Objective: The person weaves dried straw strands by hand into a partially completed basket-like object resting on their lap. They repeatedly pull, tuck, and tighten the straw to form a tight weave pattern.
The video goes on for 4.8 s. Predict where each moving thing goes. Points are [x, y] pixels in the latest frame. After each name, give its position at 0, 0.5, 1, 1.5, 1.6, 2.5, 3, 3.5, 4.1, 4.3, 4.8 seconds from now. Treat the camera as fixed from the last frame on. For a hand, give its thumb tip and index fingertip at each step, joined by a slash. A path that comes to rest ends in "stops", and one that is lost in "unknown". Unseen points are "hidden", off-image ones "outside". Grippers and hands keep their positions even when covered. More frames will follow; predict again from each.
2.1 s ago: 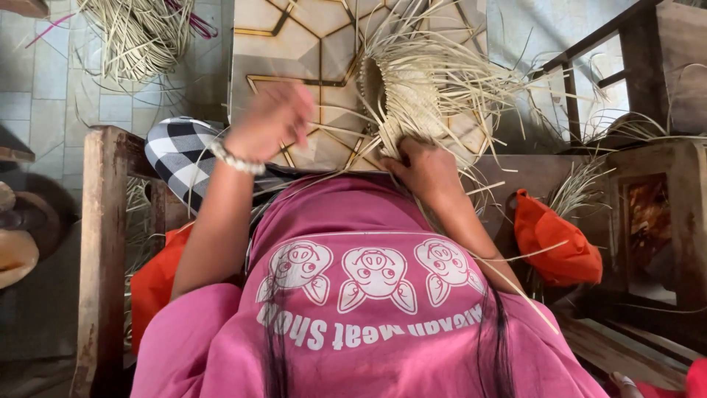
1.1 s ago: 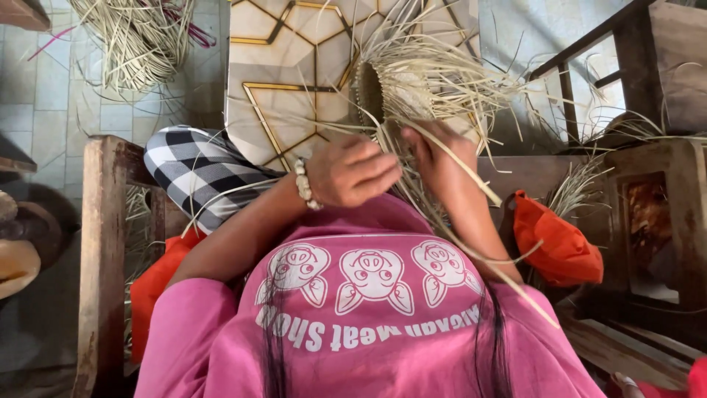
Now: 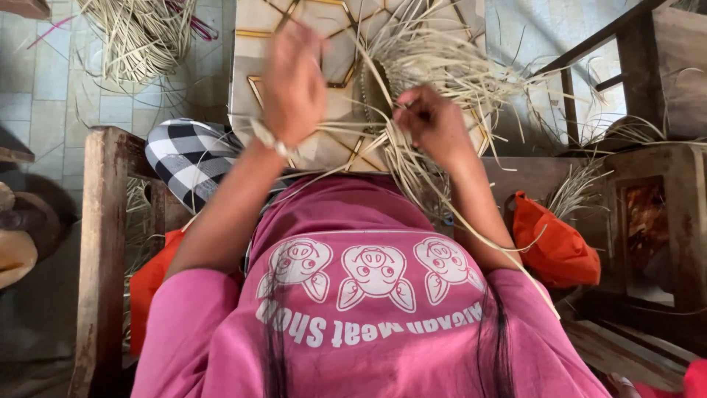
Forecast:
left hand: [305, 65]/[327, 42] [386, 117]/[380, 116] [387, 120]/[387, 111] [390, 122]/[391, 112] [392, 122]/[394, 112] [400, 126]/[403, 117] [397, 117]/[401, 111] [376, 109]/[364, 100] [401, 115]/[408, 112] [385, 97]/[392, 96] [391, 123]/[382, 117]
right hand: [404, 116]/[401, 117] [401, 190]/[400, 189] [419, 157]/[413, 153] [413, 140]/[406, 128] [413, 139]/[406, 126] [418, 132]/[411, 128] [404, 116]/[398, 118] [317, 212]/[296, 212] [415, 109]/[409, 104] [393, 104]/[390, 101] [390, 98]/[387, 93]

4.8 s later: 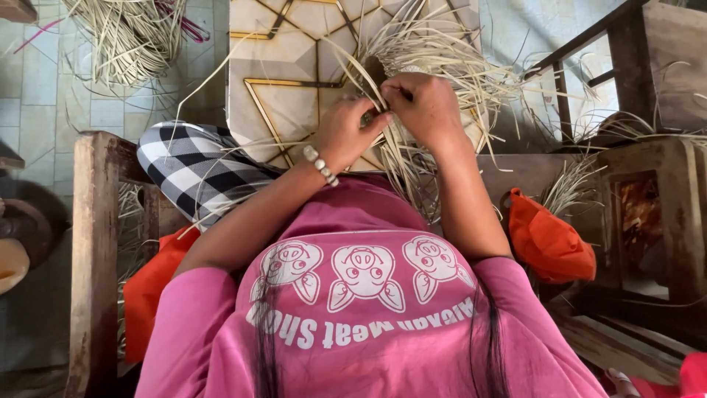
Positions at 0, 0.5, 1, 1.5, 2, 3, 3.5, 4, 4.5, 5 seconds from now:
partially woven straw basket: [403, 86] [404, 81] [412, 80] [409, 89] [408, 97] [423, 86] [423, 88] [414, 91] [409, 95] [407, 95]
left hand: [386, 120]/[376, 114] [381, 107]/[385, 105] [377, 103]/[375, 109] [371, 152]/[365, 156] [383, 131]/[373, 123] [356, 79]/[353, 95] [393, 111]/[389, 112] [388, 118]/[384, 118] [384, 117]/[383, 118] [383, 119]/[381, 117]
right hand: [384, 95]/[381, 90] [382, 100]/[379, 93] [369, 120]/[360, 124] [390, 102]/[385, 101] [390, 112]/[383, 116] [401, 99]/[396, 102] [406, 115]/[400, 96] [396, 111]/[396, 101] [379, 103]/[379, 106] [375, 102]/[373, 84]

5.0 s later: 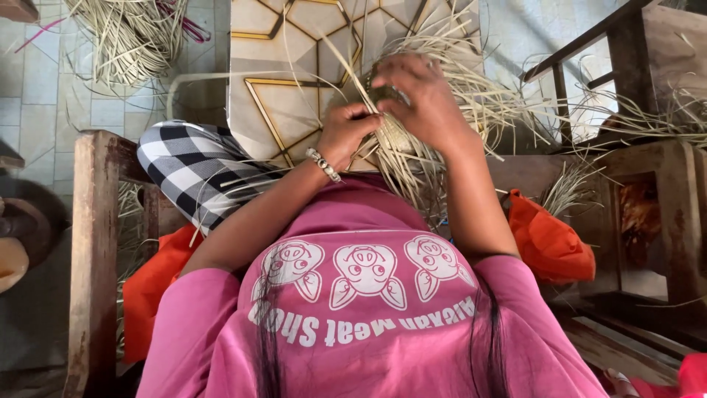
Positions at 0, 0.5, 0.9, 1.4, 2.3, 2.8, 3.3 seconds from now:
right hand: [377, 103]/[375, 85] [407, 147]/[389, 84] [391, 134]/[383, 116] [377, 110]/[379, 106] [382, 141]/[370, 123] [380, 141]/[372, 126] [377, 127]/[375, 122]

